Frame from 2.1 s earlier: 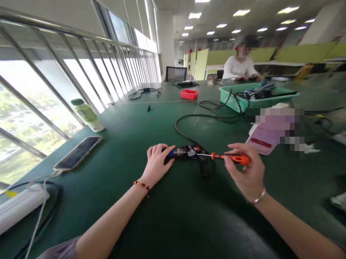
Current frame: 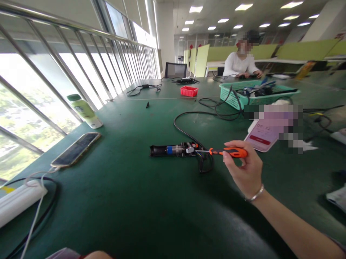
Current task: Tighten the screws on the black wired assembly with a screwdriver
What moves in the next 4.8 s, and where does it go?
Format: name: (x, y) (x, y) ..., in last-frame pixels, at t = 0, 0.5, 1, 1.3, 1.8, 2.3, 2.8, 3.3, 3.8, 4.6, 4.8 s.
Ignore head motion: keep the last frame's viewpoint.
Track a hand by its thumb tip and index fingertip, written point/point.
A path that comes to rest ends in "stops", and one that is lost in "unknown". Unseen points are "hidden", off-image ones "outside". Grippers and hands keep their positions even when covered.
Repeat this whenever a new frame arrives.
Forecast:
right hand: (224, 153)/(226, 148) (226, 152)/(224, 147) (229, 153)/(230, 144) (228, 153)/(230, 143) (227, 154)/(232, 143) (227, 152)/(231, 143) (225, 154)/(230, 145) (223, 154)/(227, 147) (222, 154)/(226, 147) (225, 155)/(231, 142) (224, 154)/(227, 150)

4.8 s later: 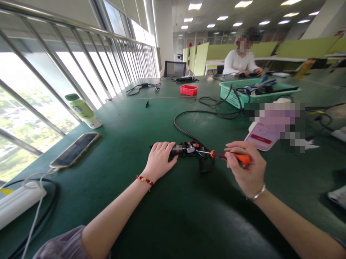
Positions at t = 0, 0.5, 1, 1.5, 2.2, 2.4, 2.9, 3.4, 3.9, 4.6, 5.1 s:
right hand: (226, 154)/(229, 150) (226, 154)/(228, 149) (225, 155)/(231, 145) (227, 156)/(230, 145) (225, 156)/(227, 152) (226, 156)/(230, 144) (222, 154)/(226, 146) (222, 154)/(225, 147) (223, 154)/(226, 149) (219, 159)/(220, 155) (222, 157)/(220, 153)

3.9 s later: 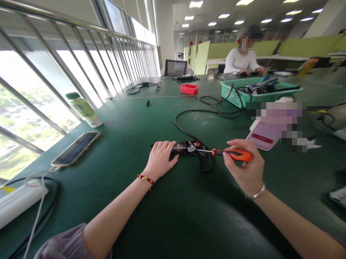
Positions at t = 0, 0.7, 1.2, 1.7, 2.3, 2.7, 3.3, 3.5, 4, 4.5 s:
right hand: (224, 153)/(227, 148) (220, 159)/(222, 154) (224, 156)/(221, 152) (226, 156)/(228, 146) (223, 156)/(225, 151) (223, 158)/(226, 149) stops

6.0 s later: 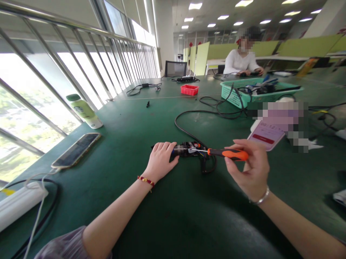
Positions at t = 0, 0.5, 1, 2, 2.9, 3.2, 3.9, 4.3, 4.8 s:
right hand: (225, 158)/(232, 146) (224, 158)/(227, 152) (224, 159)/(226, 151) (225, 159)/(230, 147) (225, 158)/(231, 145) (224, 158)/(229, 146) (223, 160)/(228, 150) (224, 159)/(231, 145) (223, 159)/(226, 151)

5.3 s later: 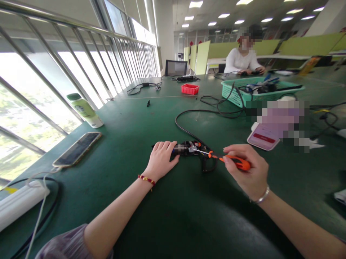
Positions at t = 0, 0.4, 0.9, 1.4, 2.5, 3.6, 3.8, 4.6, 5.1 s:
orange and black screwdriver: (224, 159) (224, 157) (224, 160) (224, 160) (224, 153) (222, 166) (217, 177) (216, 179) (214, 179)
black wired assembly: (182, 148) (182, 148) (182, 148) (181, 149) (181, 149) (181, 149) (180, 150) (130, 139) (110, 142)
left hand: (178, 154)/(177, 144) (178, 154)/(177, 144) (178, 155)/(177, 144) (177, 154)/(177, 144) (178, 154)/(177, 144) (178, 152)/(176, 146) (177, 157)/(175, 150) (133, 143)/(124, 144) (113, 147)/(103, 144)
right hand: (223, 158)/(226, 150) (223, 159)/(226, 150) (222, 158)/(226, 151) (223, 158)/(224, 154) (225, 158)/(231, 147) (215, 169)/(209, 164) (211, 183)/(204, 175) (211, 185)/(203, 181) (210, 185)/(203, 181)

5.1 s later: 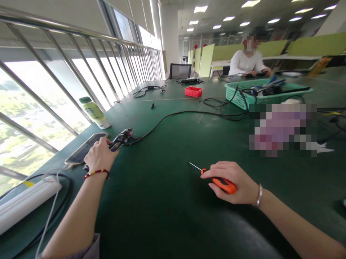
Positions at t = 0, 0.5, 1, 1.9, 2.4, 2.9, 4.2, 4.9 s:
orange and black screwdriver: (215, 180) (218, 171) (225, 153) (218, 151) (217, 151) (217, 151) (205, 166) (205, 166)
black wired assembly: (117, 142) (117, 136) (191, 155) (190, 154) (190, 154) (189, 153) (184, 151) (185, 150)
left hand: (120, 146)/(111, 144) (119, 140)/(111, 137) (182, 158)/(186, 149) (129, 150)/(135, 139) (131, 148)/(135, 148) (143, 158)/(145, 158) (180, 155)/(185, 153) (186, 159)/(188, 157)
right hand: (211, 186)/(204, 181) (211, 173)/(206, 170) (215, 158)/(213, 148) (213, 157)/(210, 146) (213, 160)/(210, 146) (210, 158)/(211, 147) (200, 170)/(197, 162) (200, 170)/(197, 162)

